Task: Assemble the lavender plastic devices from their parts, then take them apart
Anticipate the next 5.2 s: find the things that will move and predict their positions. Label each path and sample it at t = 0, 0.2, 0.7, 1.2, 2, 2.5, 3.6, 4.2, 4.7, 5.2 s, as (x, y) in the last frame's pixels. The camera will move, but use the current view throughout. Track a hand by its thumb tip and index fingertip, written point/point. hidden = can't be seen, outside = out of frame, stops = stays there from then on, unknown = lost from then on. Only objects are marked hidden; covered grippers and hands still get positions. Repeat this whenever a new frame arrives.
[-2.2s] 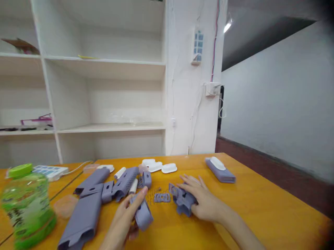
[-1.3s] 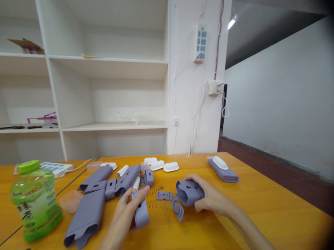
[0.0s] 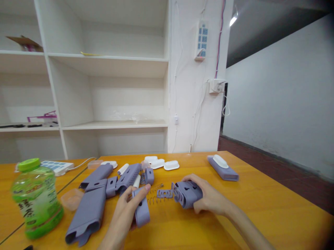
lavender device body: (189, 194) (189, 193) (189, 194) (179, 204) (168, 211) stops
lavender end cap: (141, 210) (142, 210) (143, 211) (142, 208) (145, 214) (146, 214) (144, 220) (146, 213) (142, 217) (143, 217)
left hand: (150, 182)/(140, 198) (150, 182)/(141, 198) (153, 184)/(143, 198) (150, 185)/(141, 196) (149, 186)/(147, 201) (153, 187)/(150, 195) (153, 206)/(149, 201) (156, 199)/(150, 196) (155, 201)/(150, 200) (156, 201)/(151, 199)
right hand: (197, 210)/(185, 184) (198, 209)/(185, 184) (197, 209)/(185, 184) (188, 226)/(174, 193) (172, 238)/(161, 195) (171, 233)/(161, 196) (172, 239)/(161, 197) (174, 234)/(163, 196) stops

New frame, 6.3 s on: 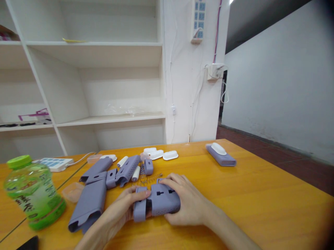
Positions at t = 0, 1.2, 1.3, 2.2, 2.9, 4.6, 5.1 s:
lavender device body: (164, 200) (163, 202) (163, 201) (159, 203) (175, 191) (178, 188) (180, 194)
lavender end cap: (140, 206) (142, 206) (143, 206) (143, 205) (183, 211) (185, 207) hidden
white oval brush head: (170, 155) (170, 155) (170, 155) (170, 155) (170, 155) (170, 155) (179, 161)
left hand: (152, 189)/(149, 189) (154, 189)/(151, 187) (154, 189)/(152, 186) (151, 184)/(151, 187) (168, 196)/(160, 211) (171, 203)/(182, 191) unknown
right hand: (170, 217)/(160, 185) (167, 220)/(158, 185) (166, 221)/(157, 185) (161, 229)/(155, 187) (185, 183)/(171, 181) (178, 159)/(171, 150) (180, 163)/(179, 159)

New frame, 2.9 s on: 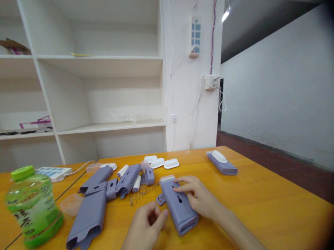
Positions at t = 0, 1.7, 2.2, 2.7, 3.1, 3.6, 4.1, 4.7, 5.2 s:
lavender device body: (178, 203) (179, 198) (182, 204) (184, 211) (181, 220) (181, 225) (181, 226) (181, 228) (184, 227)
white oval brush head: (171, 163) (171, 163) (181, 170) (202, 189) (196, 207) (190, 212) (190, 212) (189, 214) (187, 213)
left hand: (171, 208)/(163, 224) (174, 215)/(184, 203) unknown
right hand: (188, 194)/(173, 191) (179, 168)/(172, 158) (181, 172)/(181, 168) (201, 192)/(200, 189) (197, 216)/(188, 196) (189, 228)/(181, 202) (190, 226)/(183, 203) (188, 230)/(180, 205) (202, 231)/(194, 206)

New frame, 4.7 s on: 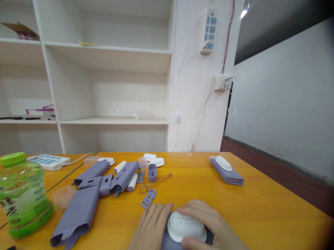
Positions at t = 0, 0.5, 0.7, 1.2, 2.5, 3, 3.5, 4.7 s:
lavender device body: (176, 241) (179, 242) (180, 245) outside (216, 179) (211, 169) stops
lavender end cap: hidden hidden hidden outside (220, 191) (216, 177) stops
white oval brush head: (187, 228) (184, 226) (181, 226) (180, 232) (215, 169) (209, 161) stops
lavender device body: (126, 177) (126, 177) (126, 177) (126, 177) (126, 177) (126, 177) (126, 177) (196, 216)
left hand: (168, 236)/(174, 207) (167, 236)/(173, 205) outside/(171, 207) outside/(173, 210) unknown
right hand: (185, 247)/(177, 214) (201, 249)/(193, 217) outside/(190, 226) outside/(187, 223) (215, 191)/(213, 173) (208, 193)/(205, 189) (209, 194)/(205, 187) (192, 198)/(187, 198)

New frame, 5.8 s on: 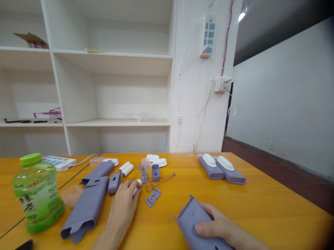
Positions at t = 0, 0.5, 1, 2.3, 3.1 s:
lavender device body: (201, 228) (194, 234) (195, 236) (199, 241) (198, 241)
white roller: (137, 186) (172, 207) (176, 221) (178, 227) (177, 227)
left hand: (139, 187)/(141, 188) (173, 201)/(168, 189) (181, 211)/(178, 204) (184, 217)/(183, 213) (183, 218)/(181, 213)
right hand: (198, 228)/(185, 209) outside/(183, 231) outside/(183, 234) (199, 248)/(181, 226) outside/(178, 224)

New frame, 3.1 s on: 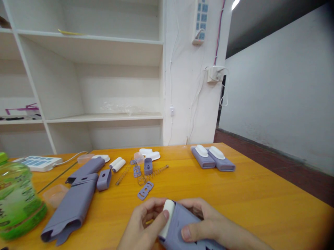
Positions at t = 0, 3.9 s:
lavender device body: (188, 231) (200, 192)
white roller: (166, 219) (187, 168)
right hand: (186, 242)/(168, 217) (200, 175)/(195, 178)

